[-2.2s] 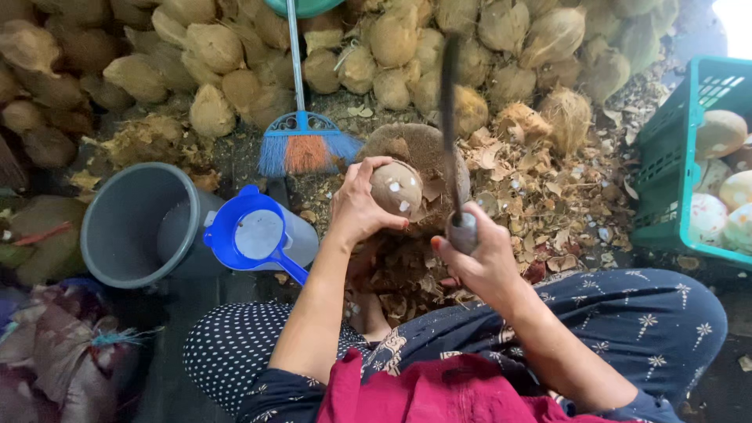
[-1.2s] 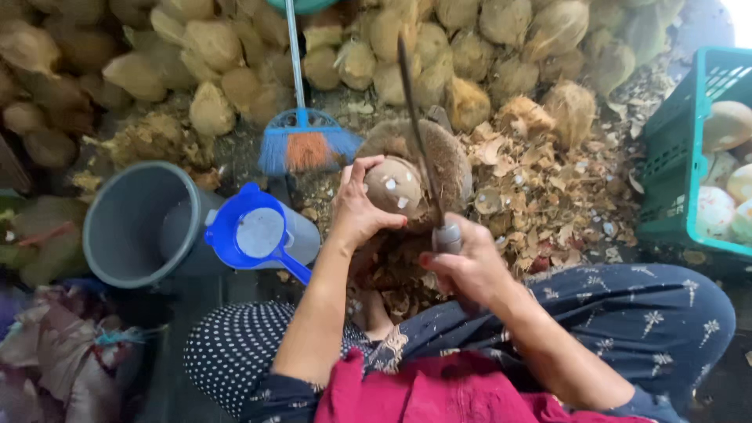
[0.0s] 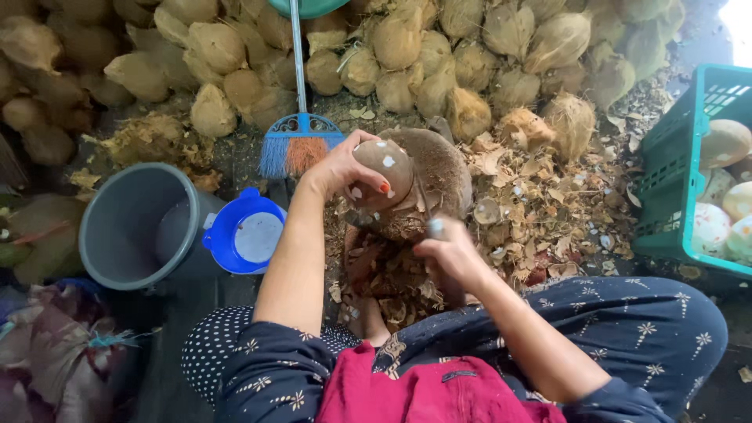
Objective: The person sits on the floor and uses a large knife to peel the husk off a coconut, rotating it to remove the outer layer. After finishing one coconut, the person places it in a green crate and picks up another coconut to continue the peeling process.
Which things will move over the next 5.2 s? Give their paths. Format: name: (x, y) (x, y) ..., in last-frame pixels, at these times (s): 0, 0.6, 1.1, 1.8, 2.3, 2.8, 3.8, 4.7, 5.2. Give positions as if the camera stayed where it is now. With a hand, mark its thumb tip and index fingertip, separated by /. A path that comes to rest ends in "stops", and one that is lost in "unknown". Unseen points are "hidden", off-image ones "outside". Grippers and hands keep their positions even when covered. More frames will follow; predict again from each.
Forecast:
large curved knife: (428, 211) (421, 204) (431, 209) (497, 194) (437, 207) (435, 214) (423, 227) (427, 221) (432, 211)
smooth coconut with white spots: (381, 174) (376, 174) (388, 178) (384, 179) (385, 184) (389, 189) (362, 206) (390, 207) (388, 217)
left hand: (391, 192)/(381, 146) (387, 193)/(376, 143) (400, 213)/(394, 150) (397, 208)/(386, 151) (394, 220)/(382, 153) (413, 221)/(382, 160) (382, 228)/(340, 178) (407, 240)/(388, 176) (417, 249)/(365, 186)
right hand: (413, 251)/(419, 244) (412, 253)/(416, 250) (422, 258)/(430, 260) (434, 253)/(446, 247) (440, 258)/(449, 257) (435, 272)/(442, 266) (422, 269)/(430, 267) (424, 267)/(428, 261) (433, 269)/(438, 261)

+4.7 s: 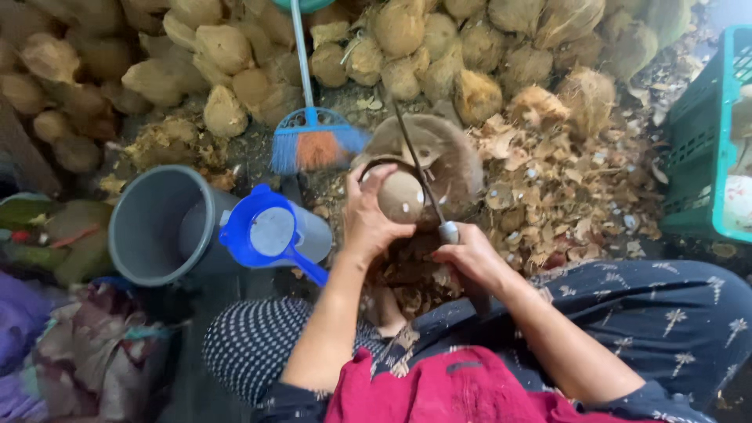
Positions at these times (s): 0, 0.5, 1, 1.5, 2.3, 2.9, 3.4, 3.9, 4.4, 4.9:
large curved knife: (437, 209) (440, 199) (445, 200) (396, 208) (433, 207) (483, 177) (443, 180) (444, 177) (442, 181) (439, 194)
smooth coconut with white spots: (398, 197) (396, 207) (363, 218) (278, 211) (388, 178) (390, 177) (390, 177) (390, 177) (385, 178) (382, 181)
left hand: (416, 230)/(394, 166) (425, 238)/(371, 177) (372, 230)/(332, 200) (218, 230)/(252, 203) (398, 202)/(352, 164) (430, 325)/(426, 318) unknown
right hand: (436, 255)/(439, 249) (444, 258)/(448, 249) (441, 256)/(449, 246) (394, 242)/(397, 241) (420, 255)/(430, 248) (469, 214)/(490, 206) (450, 201)/(470, 168) (454, 229)/(464, 200) (448, 237)/(459, 197) (442, 249)/(437, 233)

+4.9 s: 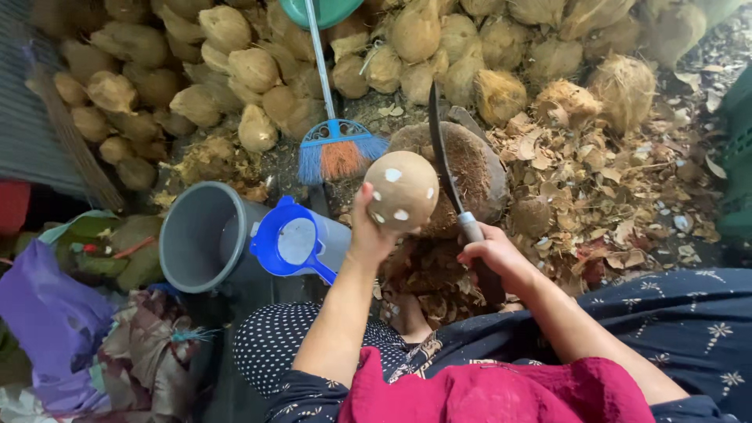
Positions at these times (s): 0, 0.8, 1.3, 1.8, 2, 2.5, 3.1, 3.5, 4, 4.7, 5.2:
large curved knife: (457, 202) (455, 210) (442, 201) (432, 208) (463, 200) (450, 205) (445, 204) (449, 178) (446, 213) (439, 178) (445, 183)
smooth coconut with white spots: (399, 192) (412, 194) (408, 201) (416, 208) (399, 208) (375, 202) (387, 197) (391, 194) (388, 195) stops
left hand: (373, 182)/(388, 176) (415, 218)/(396, 164) (433, 237)/(391, 178) (427, 251)/(405, 183) (420, 247)/(387, 180) (397, 208)/(348, 176) (414, 215)/(367, 172) (419, 214)/(375, 168) (415, 213)/(369, 169) (412, 206)/(367, 173) (412, 204)/(360, 174)
right hand: (461, 259)/(457, 242) (455, 262)/(454, 249) (448, 263)/(457, 245) (450, 269)/(459, 255) (461, 266)/(467, 247) (455, 257)/(467, 232) (426, 253)/(434, 242) (425, 248)/(431, 236) (425, 244)/(435, 241) (423, 240)/(440, 233) (424, 246)/(434, 237)

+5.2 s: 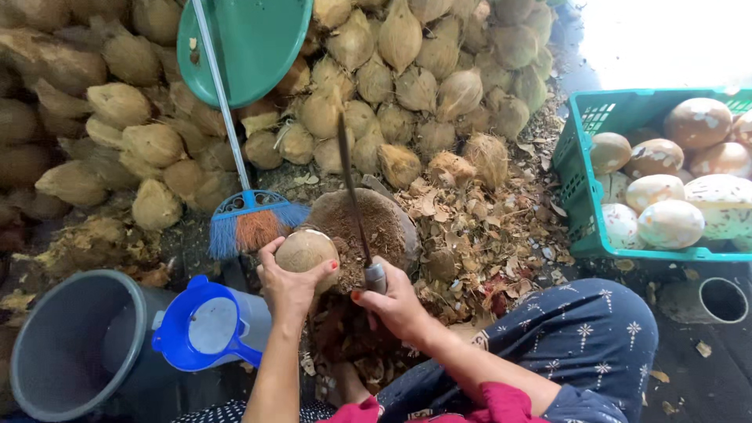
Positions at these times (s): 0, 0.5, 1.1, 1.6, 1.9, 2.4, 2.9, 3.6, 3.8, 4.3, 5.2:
large curved knife: (364, 241) (356, 266) (357, 269) (363, 230) (365, 243) stops
smooth coconut with white spots: (307, 258) (310, 259) (304, 262) (328, 266) (446, 292) outside outside outside outside hidden hidden
left hand: (336, 263)/(280, 240) (339, 268)/(285, 239) (329, 263)/(283, 237) (359, 282)/(310, 231) (436, 340)/(429, 274) (254, 330)/(220, 294) (259, 308)/(241, 287) (261, 310)/(248, 291) (257, 315)/(245, 298) (263, 333)/(250, 312) (299, 361)/(292, 312)
right hand: (353, 302)/(361, 292) (354, 310)/(361, 306) (362, 310)/(371, 302) (384, 251)/(375, 237) (413, 267)/(426, 252) outside/(713, 244) outside outside (741, 209)/(733, 206) (445, 297)/(447, 272) (445, 264)/(450, 258)

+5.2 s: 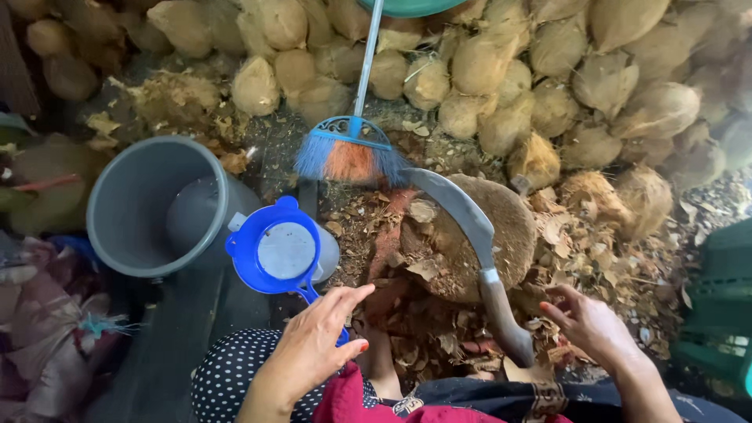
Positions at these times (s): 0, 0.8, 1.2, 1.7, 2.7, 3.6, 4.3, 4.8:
large curved knife: (484, 258) (496, 248) (490, 110) (410, 67) (404, 88) (547, 271) (551, 324) (540, 273)
brown fibrous coconut: (387, 73) (387, 73) (387, 73) (387, 73) (369, 97) (377, 102) (378, 111) (388, 124)
left hand: (364, 344)/(373, 288) (355, 347)/(372, 287) (356, 342)/(366, 289) (351, 344)/(364, 293) (372, 344)/(374, 292) (374, 148)/(384, 131) (390, 101)/(378, 92) (409, 140)/(387, 93)
right hand: (541, 305)/(545, 297) (519, 311)/(517, 309) (506, 158)/(524, 152) (438, 97)/(442, 96) (432, 112)/(435, 114) (556, 318)/(555, 299) (492, 361)/(498, 357) (556, 319)/(581, 308)

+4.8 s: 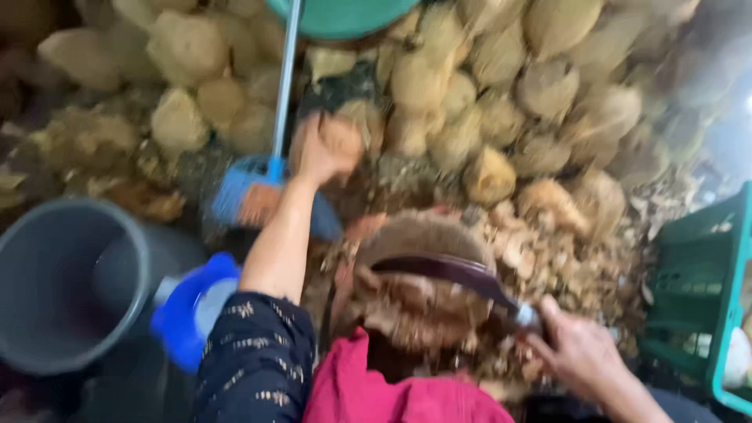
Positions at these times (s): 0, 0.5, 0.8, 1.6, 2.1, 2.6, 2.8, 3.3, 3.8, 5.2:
large curved knife: (499, 297) (416, 354) (468, 313) (463, 316) (473, 309) (461, 325) (586, 296) (596, 304) (504, 306) (440, 316)
brown fibrous coconut: (330, 146) (273, 150) (282, 283) (419, 267) (422, 252) (413, 257) (407, 259) (406, 258) (407, 263) (397, 271)
left hand: (354, 161)/(324, 112) (269, 190)/(184, 82) (303, 341)/(229, 236) (442, 310)/(418, 232) (428, 293)/(440, 221) (420, 298)/(427, 231) (416, 296)/(421, 229) (417, 299)/(422, 229) (415, 302)/(403, 232) (421, 321)/(391, 239)
right hand: (523, 336)/(546, 320) outside/(442, 409) (471, 365)/(474, 357) (452, 371)/(455, 362) (447, 362)/(453, 361) (442, 380)/(446, 377) (516, 371)/(525, 376) (517, 365)/(526, 364) (470, 377)/(482, 377) (439, 373)/(443, 366)

